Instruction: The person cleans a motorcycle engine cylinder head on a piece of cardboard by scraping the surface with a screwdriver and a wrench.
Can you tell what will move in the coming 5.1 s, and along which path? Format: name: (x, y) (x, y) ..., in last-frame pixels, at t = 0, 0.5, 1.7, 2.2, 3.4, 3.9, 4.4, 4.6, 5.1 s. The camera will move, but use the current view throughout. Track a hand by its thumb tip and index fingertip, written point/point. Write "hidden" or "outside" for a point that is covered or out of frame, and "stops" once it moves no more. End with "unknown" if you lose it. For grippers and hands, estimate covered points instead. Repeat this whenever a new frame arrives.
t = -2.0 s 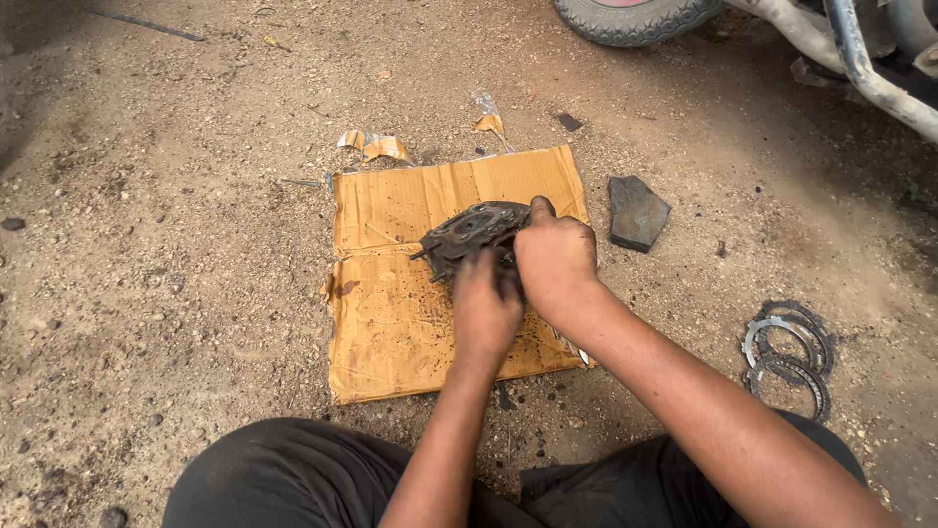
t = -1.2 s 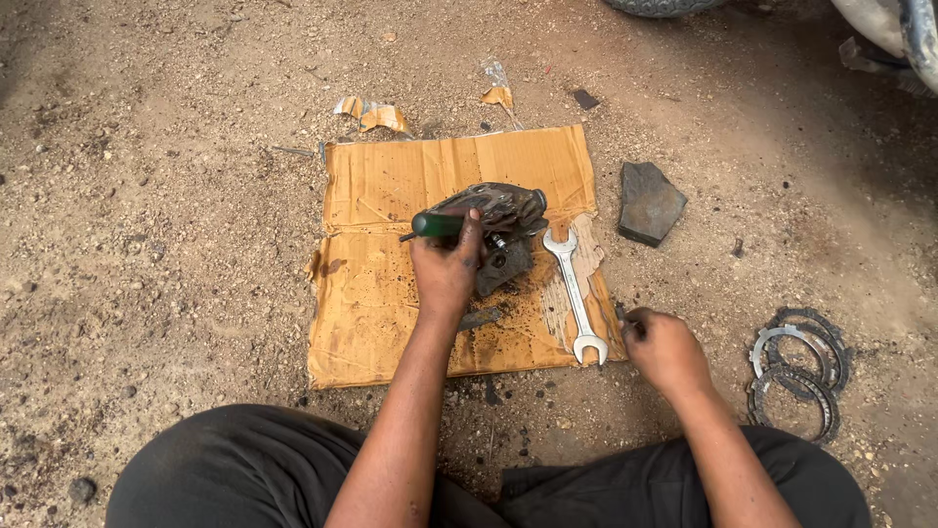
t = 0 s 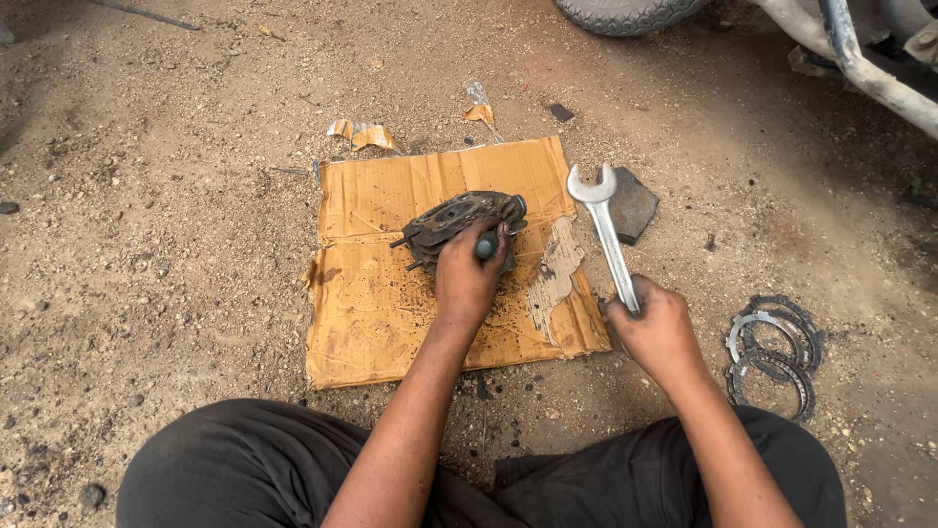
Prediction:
green-handled screwdriver: (488, 243) (505, 261) (517, 269) (519, 274) (529, 278) (526, 273) (518, 275) (518, 273) (513, 267)
large silver open-end wrench: (616, 264) (545, 296) (629, 272) (673, 268) (646, 368) (613, 387) (537, 413) (564, 381) (570, 336)
left hand: (508, 234)/(500, 225) (515, 263)/(509, 242) (522, 246)/(513, 244) (519, 245)/(510, 252) (531, 255)/(526, 257) (525, 249)/(519, 250) (521, 249)/(510, 249) stops
right hand: (614, 305)/(623, 294) (551, 320)/(562, 318) (610, 307)/(621, 316) (623, 306)/(625, 314) (608, 350)/(619, 345) (565, 331)/(573, 336) (538, 379)/(558, 379) (551, 372)/(565, 357) (568, 346)/(572, 346)

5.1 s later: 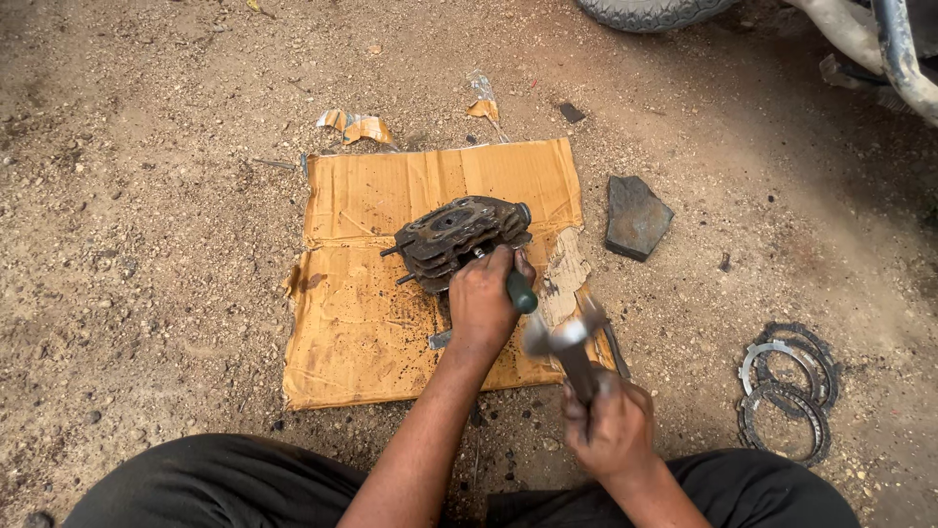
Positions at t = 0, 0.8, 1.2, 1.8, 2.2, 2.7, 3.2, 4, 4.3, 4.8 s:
green-handled screwdriver: (514, 283) (514, 264) (512, 267) (499, 272) (508, 312) (511, 292) (508, 285) (529, 313) (532, 314) (537, 304)
large silver open-end wrench: (579, 373) (566, 348) (575, 357) (565, 326) (684, 330) (699, 326) (723, 314) (744, 321) (719, 330) (701, 329)
left hand: (523, 266)/(510, 265) (515, 256)/(501, 253) (525, 258)/(506, 260) (519, 263)/(510, 258) (522, 286)/(512, 278) (522, 265)/(510, 267) (514, 286)/(509, 271) (536, 287)/(529, 285) (541, 291)/(534, 285) (550, 274)/(541, 280)
right hand: (574, 380)/(578, 380) (572, 357)/(580, 358) (574, 371)/(588, 368) (581, 363)/(589, 360) (650, 343)/(651, 351) (659, 357)/(659, 365) (662, 363)/(671, 362) (697, 333)/(701, 340) (679, 344)/(687, 346) (666, 341)/(673, 342)

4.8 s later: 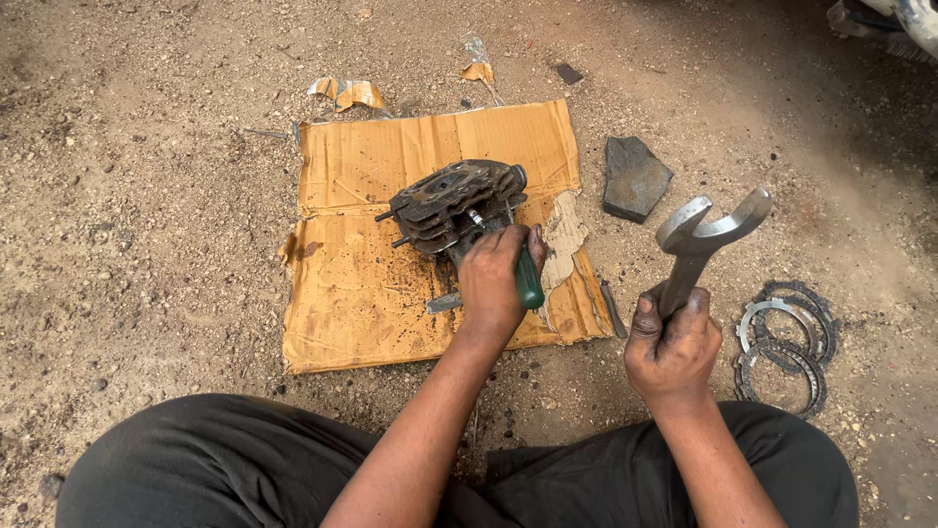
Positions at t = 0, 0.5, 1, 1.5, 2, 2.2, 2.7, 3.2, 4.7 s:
green-handled screwdriver: (523, 264) (535, 260) (544, 254) (550, 241) (561, 240) (562, 228) (576, 204) (584, 297) (565, 230)
large silver open-end wrench: (683, 280) (635, 312) (651, 309) (680, 355) (792, 368) (748, 320) (747, 327) (760, 322) (597, 292)
left hand: (535, 233)/(527, 240) (550, 230)/(526, 241) (563, 222)/(532, 240) (563, 213)/(535, 238) (554, 214)/(535, 236) (543, 219)/(542, 224) (561, 203)/(554, 208) (580, 282)/(562, 286) (546, 228)/(536, 238)
right hand: (648, 294)/(656, 294) (622, 317)/(634, 302) (632, 326)/(650, 318) (667, 358)/(684, 353) (696, 345)/(694, 351) (693, 333)/(690, 340) (693, 337)/(688, 345) (709, 333)/(701, 341) (598, 327)/(604, 321)

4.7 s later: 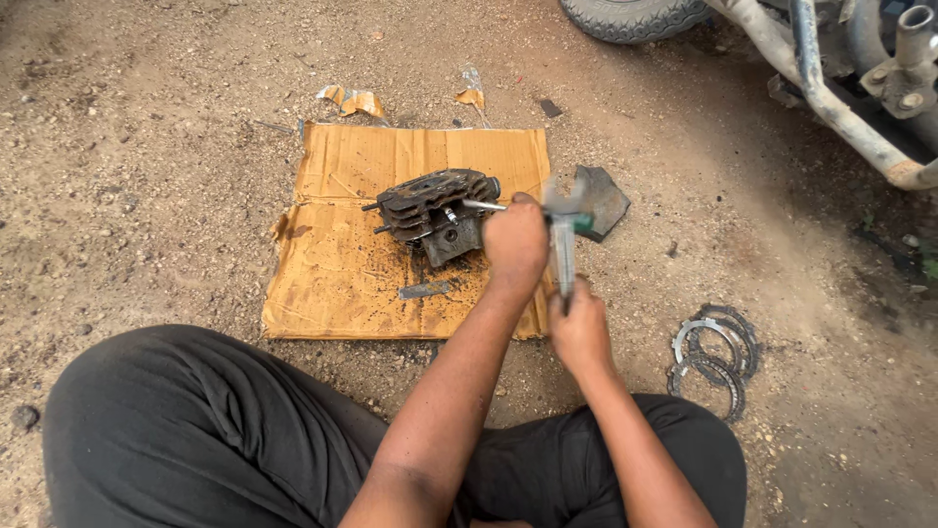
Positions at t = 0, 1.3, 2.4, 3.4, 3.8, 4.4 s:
green-handled screwdriver: (545, 216) (502, 239) (509, 236) (484, 239) (486, 242) (494, 240)
large silver open-end wrench: (564, 264) (550, 266) (523, 222) stops
dark finned engine cylinder head: (435, 213) (435, 213) (457, 203) stops
left hand: (529, 212)/(520, 220) (495, 237)/(487, 236) (442, 183)/(438, 172) stops
right hand: (563, 296)/(569, 292) (552, 264)/(571, 229) (525, 245)/(516, 240) (494, 259)/(493, 252) (502, 256)/(495, 251) (512, 246)/(505, 246)

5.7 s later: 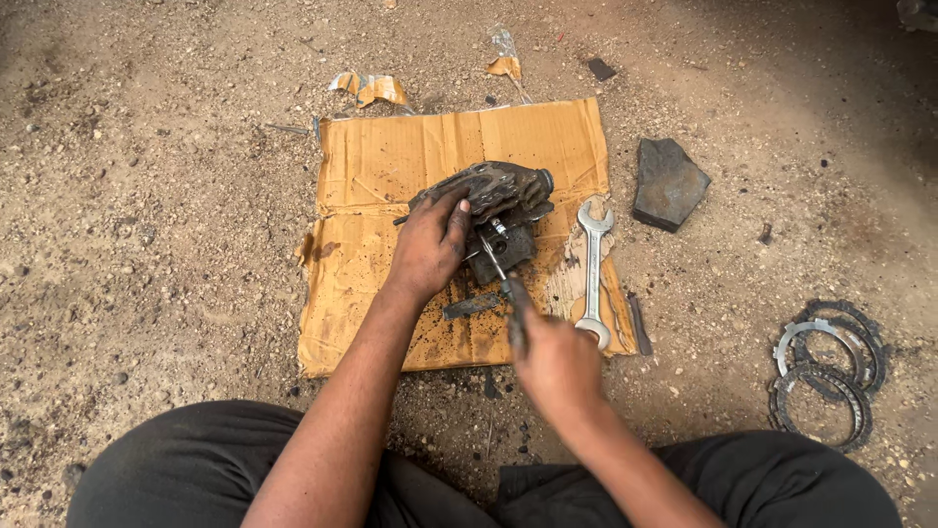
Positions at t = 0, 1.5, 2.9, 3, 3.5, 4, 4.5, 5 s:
green-handled screwdriver: (510, 290) (532, 224) (532, 259) (516, 263) (502, 261) (570, 253) (525, 245) (515, 243)
left hand: (464, 202)/(462, 187) (449, 199)/(463, 196) (421, 184)/(460, 176) (425, 187)/(464, 180) (452, 196)/(470, 186) (461, 192)/(471, 181) stops
right hand: (520, 322)/(519, 279) (611, 205)/(567, 230) (600, 259)/(556, 273) (564, 256)/(528, 271) (585, 218)/(541, 238) (716, 258)/(634, 269) (585, 241)/(550, 260) (588, 229)/(551, 250)

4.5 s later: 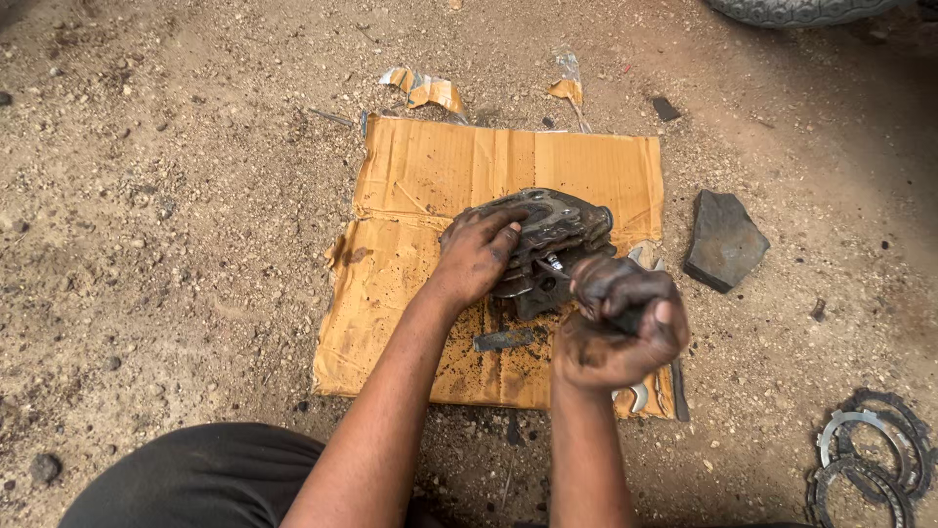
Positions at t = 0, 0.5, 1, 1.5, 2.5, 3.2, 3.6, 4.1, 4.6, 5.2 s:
green-handled screwdriver: (591, 293) (574, 285) (609, 288) (567, 289) (637, 293) (567, 304) (615, 328) (601, 288) (631, 292) (551, 279)
left hand: (515, 220)/(521, 204) (514, 216)/(525, 208) (511, 217)/(519, 204) (487, 195)/(516, 189) (488, 199)/(510, 192) (485, 201)/(493, 173) (493, 204)/(500, 183) (497, 217)/(501, 185) (491, 214)/(494, 182) (498, 208)/(498, 181)
right hand: (663, 305)/(614, 314) (660, 287)/(612, 301) (750, 286)/(683, 297) (641, 269)/(597, 297) (757, 309)/(693, 325) (569, 306)/(573, 295) (732, 324)/(684, 347) (708, 286)/(666, 314) (756, 319)/(699, 324) (549, 258)/(539, 264)

